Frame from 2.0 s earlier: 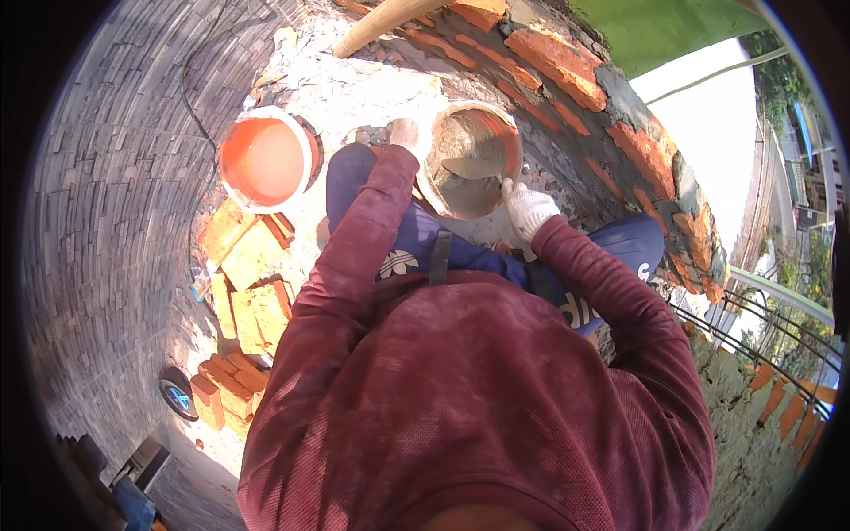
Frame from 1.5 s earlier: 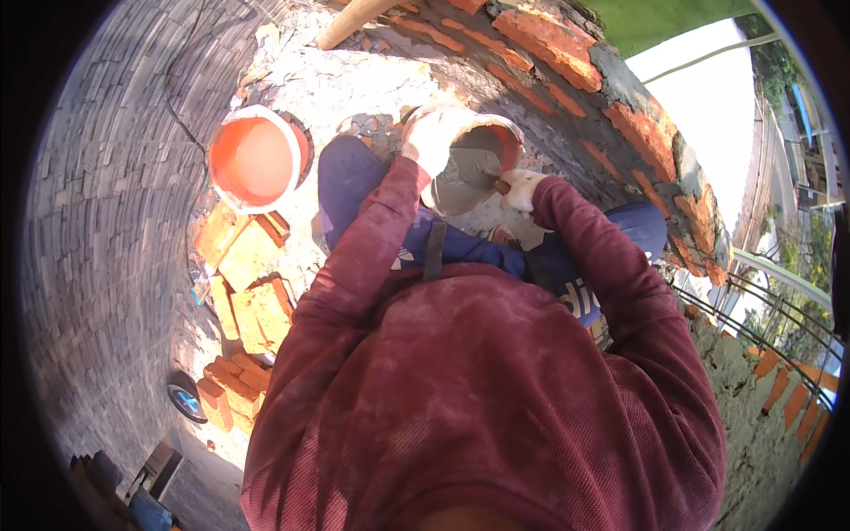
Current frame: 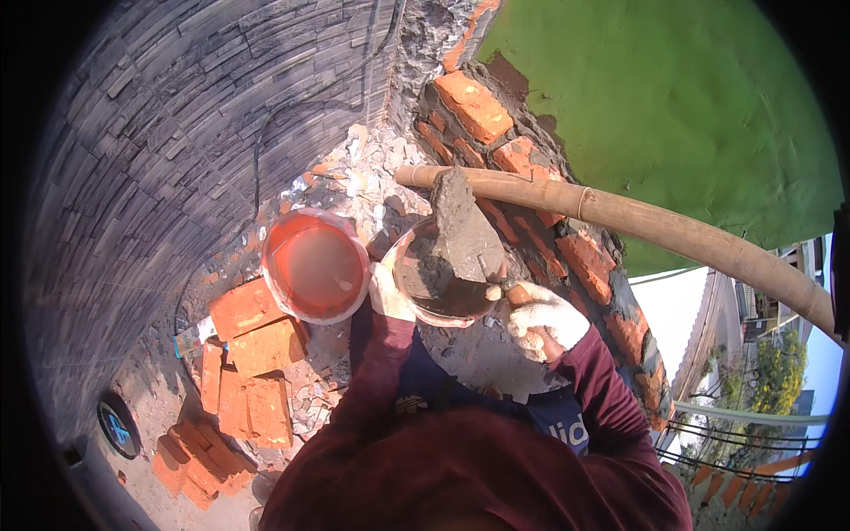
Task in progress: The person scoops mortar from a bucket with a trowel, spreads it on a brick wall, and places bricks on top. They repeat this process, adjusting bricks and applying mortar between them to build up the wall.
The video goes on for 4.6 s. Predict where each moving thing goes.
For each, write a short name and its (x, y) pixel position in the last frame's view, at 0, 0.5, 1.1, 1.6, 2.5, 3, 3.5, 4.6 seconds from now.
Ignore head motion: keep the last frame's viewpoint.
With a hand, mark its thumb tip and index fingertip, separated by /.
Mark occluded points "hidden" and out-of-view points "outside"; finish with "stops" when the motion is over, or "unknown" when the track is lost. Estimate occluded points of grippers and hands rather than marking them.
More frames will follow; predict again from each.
steel trowel with wooden handle: (470, 239) (490, 92) (475, 58) (472, 49) (494, 56) (489, 50) (492, 62) (489, 283)
orange plastic mortar bucket: (448, 272) (463, 296) (469, 295) (469, 293) (471, 293) (470, 294) (471, 293) (477, 305)
left hand: (375, 270)/(404, 259) (406, 275)/(432, 270) (414, 268)/(442, 261) (414, 266)/(443, 260) (417, 264)/(445, 259) (418, 263)/(443, 258) (421, 266)/(443, 259) (440, 255)/(446, 251)
right hand: (517, 312)/(496, 293) (506, 95)/(505, 102) (524, 59)/(518, 57) (512, 41)/(512, 42) (537, 67)/(541, 65) (529, 53)/(535, 54) (524, 75)/(537, 73) (519, 319)/(522, 308)

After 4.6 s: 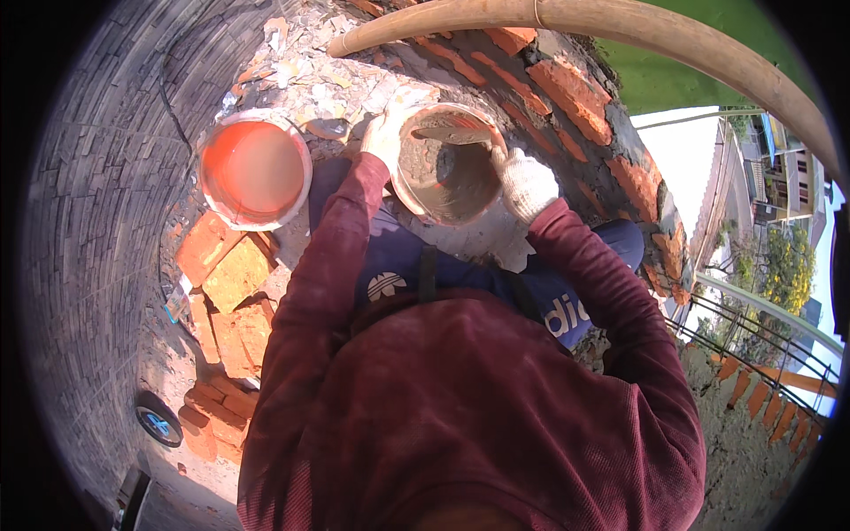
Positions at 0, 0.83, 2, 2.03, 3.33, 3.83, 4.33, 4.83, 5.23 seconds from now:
steel trowel with wooden handle: (454, 135) (455, 172) (463, 154) (466, 149) (471, 172) (564, 50) outside outside outside
orange plastic mortar bucket: (448, 163) (429, 165) (441, 167) (442, 167) (439, 145) (442, 156) (441, 163) (449, 159) (447, 158)
left hand: (390, 117)/(398, 112) (386, 119)/(385, 112) (410, 119)/(410, 111) (410, 119)/(410, 111) (358, 139)/(384, 129) (367, 142)/(393, 130) (369, 145)/(394, 133) (376, 142)/(401, 131) (378, 137)/(401, 127)
right hand: (499, 171)/(501, 159) (487, 211)/(488, 192) (493, 201)/(493, 177) (492, 195)/(493, 172) (519, 221)/(508, 215) (593, 86)/(572, 85) (541, 22)/(531, 19) outside/(551, 10) outside

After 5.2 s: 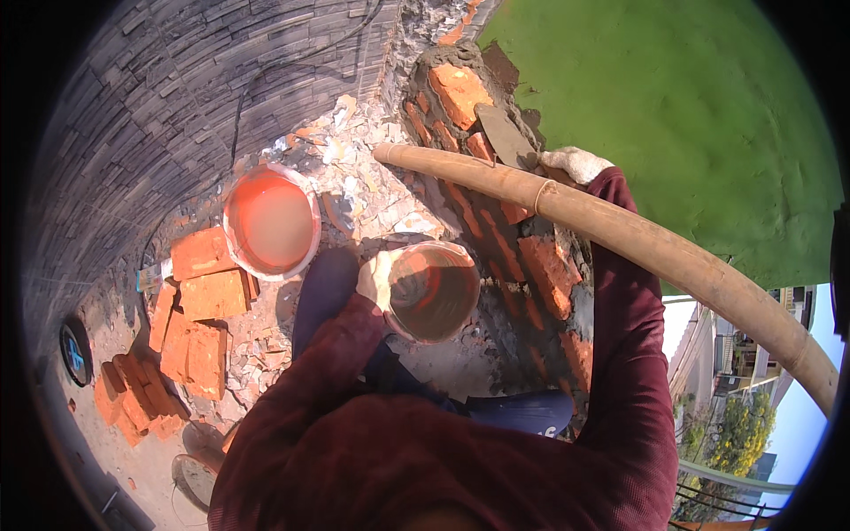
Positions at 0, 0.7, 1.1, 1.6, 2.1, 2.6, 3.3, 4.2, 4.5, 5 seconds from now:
steel trowel with wooden handle: (507, 139) (461, 277) (453, 298) (446, 304) (436, 325) (480, 210) (472, 193) (428, 198) (410, 181) (401, 213)
orange plastic mortar bucket: (430, 291) (429, 287) (433, 291) (442, 304) (452, 304) (360, 259) (122, 266) (139, 271) stops
cement-crusted mortar bucket with wire handle: (195, 481) (195, 481) (195, 481) (195, 481) (195, 481) (195, 481) (195, 481) (195, 481) (209, 483) (218, 464)
left hand: (383, 248)/(405, 248) (397, 236)/(402, 235) (398, 246)/(403, 235) (431, 267)/(428, 257) (393, 248)/(405, 256) (231, 248)/(278, 219) (97, 323)/(98, 315) (121, 424)/(109, 440) (164, 495)/(177, 496) (153, 490)/(178, 501)
right hand: (548, 151)/(542, 165) (481, 325)/(487, 313) (477, 351)/(477, 330) (464, 351)/(468, 334) (482, 366)/(465, 359) (522, 286)/(489, 277) (500, 266)/(471, 247) (458, 286)/(449, 257) (441, 267)/(432, 238) (432, 286)/(413, 250)

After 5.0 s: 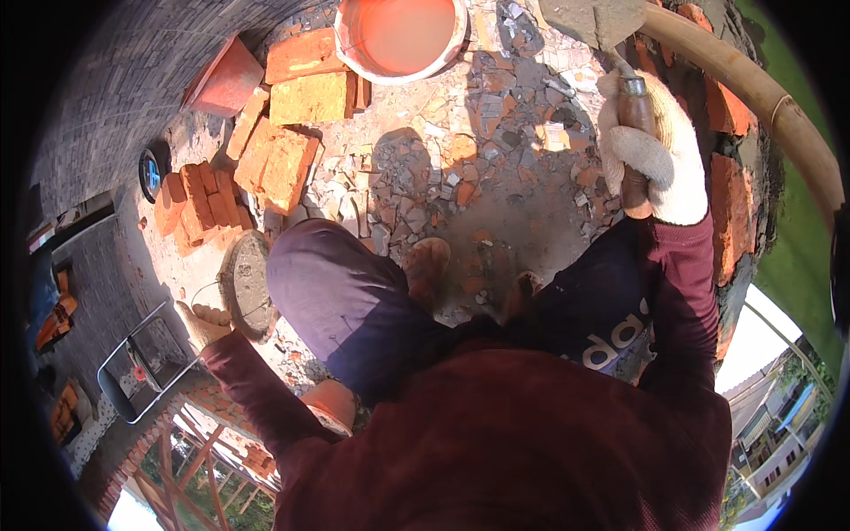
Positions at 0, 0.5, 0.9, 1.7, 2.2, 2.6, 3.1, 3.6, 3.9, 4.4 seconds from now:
steel trowel with wooden handle: (595, 19) (563, 36) (791, 232) (633, 309) (589, 267) (593, 263) (573, 250) (571, 248) (609, 305) (705, 410)
cement-crusted mortar bucket with wire handle: (250, 283) (404, 179) (481, 200) (581, 234) (584, 241) stops
left hand: (175, 302)/(197, 315) (291, 247)/(298, 251) (629, 224)/(590, 239) (608, 171)/(595, 161) (463, 310)/(478, 292) (452, 339)/(469, 321) (448, 322)/(458, 308) (454, 323)/(467, 306) (452, 327)/(473, 317) (465, 331)/(481, 320)
right hand: (614, 134)/(596, 81) (562, 182)/(563, 116) (677, 323)/(694, 295) (615, 371)/(625, 369) (588, 337)/(603, 321) (603, 330)/(612, 328) (568, 306)/(572, 306) (565, 323)/(570, 314) (583, 377)/(592, 373) (663, 452)/(674, 450)

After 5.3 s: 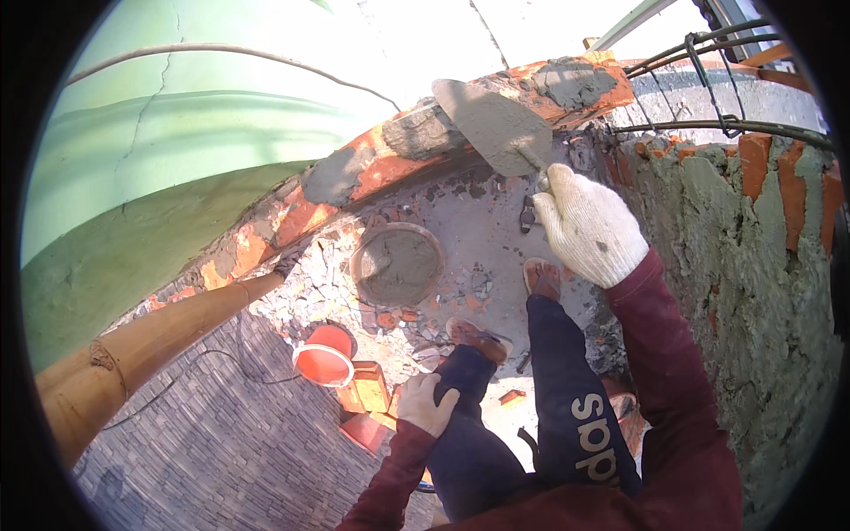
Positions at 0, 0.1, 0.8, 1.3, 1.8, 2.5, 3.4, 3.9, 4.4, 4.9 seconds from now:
steel trowel with wooden handle: (499, 129) (464, 137) (532, 143) (544, 139) (525, 169) (445, 155) (640, 87) (391, 247) (409, 268) (426, 259)
left hand: (457, 393)/(439, 377) (465, 402)/(444, 383) (594, 334)/(586, 328) (604, 316)/(596, 314) (597, 310)/(592, 311) (590, 329)/(596, 318) (558, 377)/(560, 373) (556, 375)/(560, 377) (551, 370)/(556, 372) (560, 362)/(563, 357)
right hand: (535, 200)/(552, 192) (506, 205)/(523, 196) (571, 204)/(581, 191) (589, 197)/(594, 178) (569, 231)/(582, 209) (472, 221)/(481, 223) (672, 177)/(666, 139) (446, 242)/(435, 232) (438, 274)/(444, 268) (496, 270)/(498, 256)

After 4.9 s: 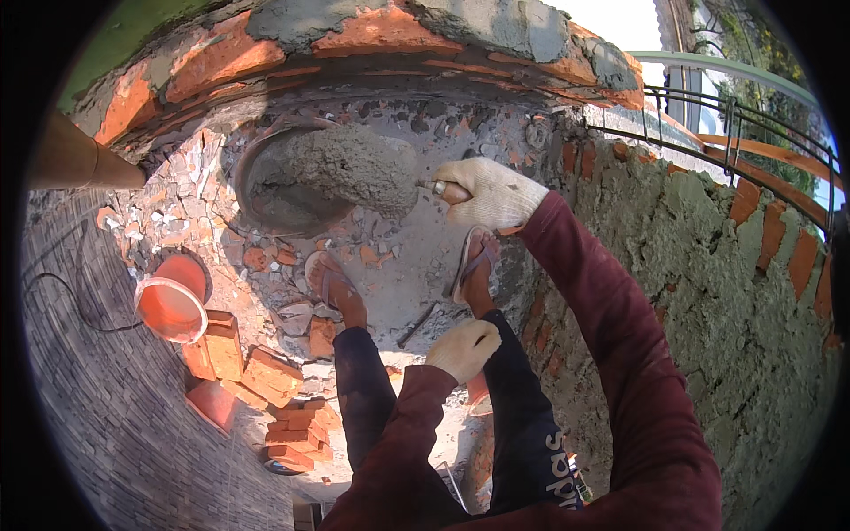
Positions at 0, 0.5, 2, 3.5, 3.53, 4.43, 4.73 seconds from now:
steel trowel with wooden handle: (365, 170) (618, 49) (650, 28) (363, 62) (335, 74) (300, 159) (312, 164)
left hand: (497, 339)/(493, 333) (496, 335)/(493, 330) (503, 326)/(503, 323) (485, 379)/(483, 372) (486, 378)/(483, 371) (507, 353)/(508, 357) (506, 351)/(509, 357)
right hand: (460, 209)/(467, 192) (675, 114)/(672, 91) (685, 115)/(687, 95) (348, 140)/(340, 144) (331, 154)/(330, 155) (357, 170)/(344, 154) (357, 187)/(369, 171)

